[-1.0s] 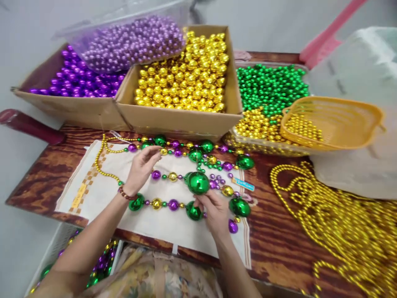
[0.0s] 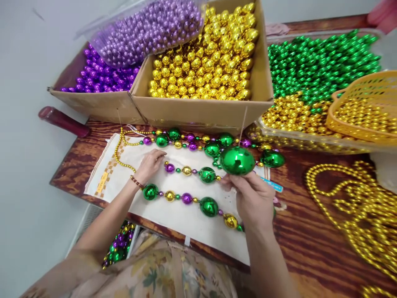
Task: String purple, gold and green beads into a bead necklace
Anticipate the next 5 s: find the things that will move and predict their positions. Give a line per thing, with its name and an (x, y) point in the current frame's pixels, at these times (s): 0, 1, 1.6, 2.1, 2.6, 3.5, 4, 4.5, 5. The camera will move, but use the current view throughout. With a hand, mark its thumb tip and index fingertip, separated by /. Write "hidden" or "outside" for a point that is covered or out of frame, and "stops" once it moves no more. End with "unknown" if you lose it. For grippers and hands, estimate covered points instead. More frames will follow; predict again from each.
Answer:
large green bead: (238, 161) (200, 82) (189, 65) (154, 136) (130, 143) (140, 167) stops
long threaded beading needle: (242, 134) (200, 31) (155, 96) (139, 119) (162, 150) (184, 100) (191, 70) (227, 62) (214, 56)
purple, gold and green bead necklace: (198, 174) (198, 174) (198, 174) (198, 174) (198, 174) (198, 174) (198, 174) (198, 174) (188, 176)
left hand: (162, 156)/(167, 154) (165, 165)/(167, 166) (160, 162)/(160, 163) (146, 149)/(148, 143) (131, 143)/(130, 139) (159, 164)/(165, 158) (163, 166)/(166, 165) (164, 170)/(172, 162) (173, 177)/(177, 169)
right hand: (230, 175)/(227, 178) (200, 113)/(200, 114) (196, 99)/(200, 102) (167, 145)/(166, 148) (189, 157)/(186, 160) (190, 139)/(192, 136) (196, 126)/(199, 125) (216, 111)/(219, 117) (213, 111)/(217, 113)

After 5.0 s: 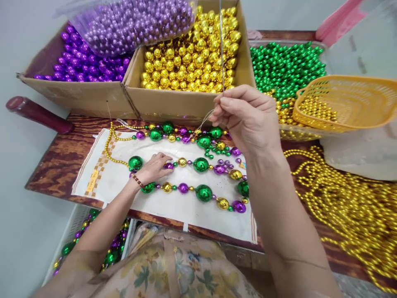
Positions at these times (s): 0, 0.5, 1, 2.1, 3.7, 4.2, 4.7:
long threaded beading needle: (222, 46) (270, 18) (305, 6) (276, 43) hidden hidden (347, 15)
purple, gold and green bead necklace: (190, 163) (190, 163) (183, 162) (179, 158) (174, 155) stops
left hand: (170, 169)/(173, 162) (165, 165)/(168, 162) (156, 156)/(158, 152) (154, 151)/(154, 148) (156, 153)/(155, 150) (157, 150)/(158, 143) (151, 146)/(151, 148)
right hand: (218, 98)/(221, 100) (248, 65)/(260, 61) (281, 34)/(288, 29) (263, 81)/(269, 78) unknown

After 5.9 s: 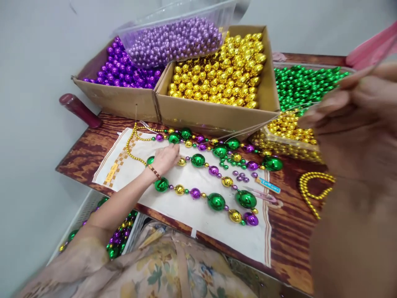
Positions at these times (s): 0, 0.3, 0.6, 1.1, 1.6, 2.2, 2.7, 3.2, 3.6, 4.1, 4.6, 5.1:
long threaded beading needle: hidden hidden hidden (187, 2) (193, 20) (239, 28) (240, 66) (348, 25) (376, 47) (390, 100) (372, 115) (232, 138)
purple, gold and green bead necklace: (190, 159) (193, 157) (199, 155) (198, 155) (199, 155) (199, 155) (200, 155) (196, 154) stops
left hand: (179, 158)/(178, 154) (191, 172)/(193, 160) (200, 170)/(200, 154) (189, 171)/(190, 170) (180, 162)/(180, 147) (182, 154)/(180, 149) (183, 154)/(182, 146) (179, 156)/(178, 151) (173, 155)/(175, 150) (172, 156)/(175, 152) (174, 157)/(176, 149) (189, 162)/(194, 158)

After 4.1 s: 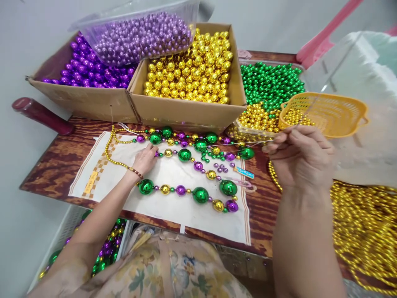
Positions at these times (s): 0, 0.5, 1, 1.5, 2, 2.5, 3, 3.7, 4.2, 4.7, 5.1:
long threaded beading needle: (321, 91) (310, 105) (207, 134) (199, 156) (165, 168) (176, 143) (185, 151) (192, 159) (201, 157) stops
purple, gold and green bead necklace: (176, 153) (177, 153) (177, 153) (177, 153) (177, 153) (177, 153) (185, 156) (188, 157) (196, 156) stops
left hand: (155, 156)/(158, 151) (157, 157)/(159, 148) (171, 160)/(176, 155) (169, 177)/(168, 183) (176, 177)/(177, 177) (173, 160)/(172, 163) (185, 162)/(187, 148) (187, 163)/(185, 149) (197, 164)/(194, 149) stops
right hand: (287, 135)/(293, 132) (274, 152)/(280, 148) (209, 164)/(209, 164) (207, 180)/(206, 180) (175, 185)/(167, 182) (236, 191)/(240, 182) (230, 193)/(236, 182) (234, 187)/(241, 177) (240, 177)/(254, 171) (242, 174)/(254, 170) (244, 173)/(254, 169)

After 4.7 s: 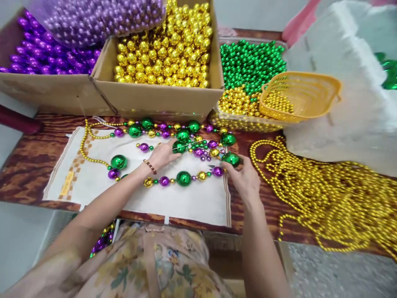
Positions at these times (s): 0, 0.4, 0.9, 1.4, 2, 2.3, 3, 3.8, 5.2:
long threaded beading needle: (183, 147) (184, 146) (182, 148) (180, 145) (180, 146) (180, 144) (167, 120) (179, 166) (159, 156)
purple, gold and green bead necklace: (179, 147) (179, 147) (179, 148) (177, 147) (177, 147) (176, 147) (176, 148) (170, 147) (170, 147)
left hand: (179, 154)/(177, 140) (181, 153)/(177, 140) (182, 154)/(177, 140) (181, 152)/(175, 139) (180, 153)/(175, 140) (181, 153)/(175, 139) (155, 134)/(161, 136) (167, 175)/(172, 156) (146, 166)/(152, 163)
right hand: (223, 161)/(235, 156) (225, 159)/(235, 155) (222, 156)/(236, 149) (225, 155)/(236, 147) (223, 155)/(234, 147) (222, 155)/(233, 146) (221, 155)/(233, 146) (170, 171)/(167, 171) (157, 166)/(157, 168)

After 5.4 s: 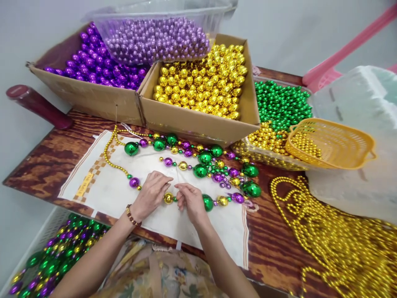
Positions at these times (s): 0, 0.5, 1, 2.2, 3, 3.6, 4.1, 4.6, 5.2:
large green bead: (131, 149) (131, 149) (131, 149) (138, 149) (141, 148) (157, 165) (170, 149) (139, 133) (174, 168)
long threaded beading needle: (179, 175) (206, 151) (204, 137) (160, 168) (161, 175) (162, 177) (153, 131) (115, 104) (171, 155)
left hand: (169, 184)/(175, 180) (185, 170)/(188, 171) (151, 154)/(154, 150) (133, 141)/(143, 142) (132, 138)/(146, 143) (149, 157)/(158, 153) (167, 145)/(171, 137) (130, 131)/(136, 113) (154, 151)/(155, 139)
right hand: (179, 185)/(176, 187) (201, 175)/(199, 172) (192, 165)/(189, 159) (174, 186)/(169, 185) (173, 191)/(168, 190) (165, 180)/(160, 181) (179, 160)/(173, 164) (148, 148)/(144, 152) (176, 178)/(174, 181)

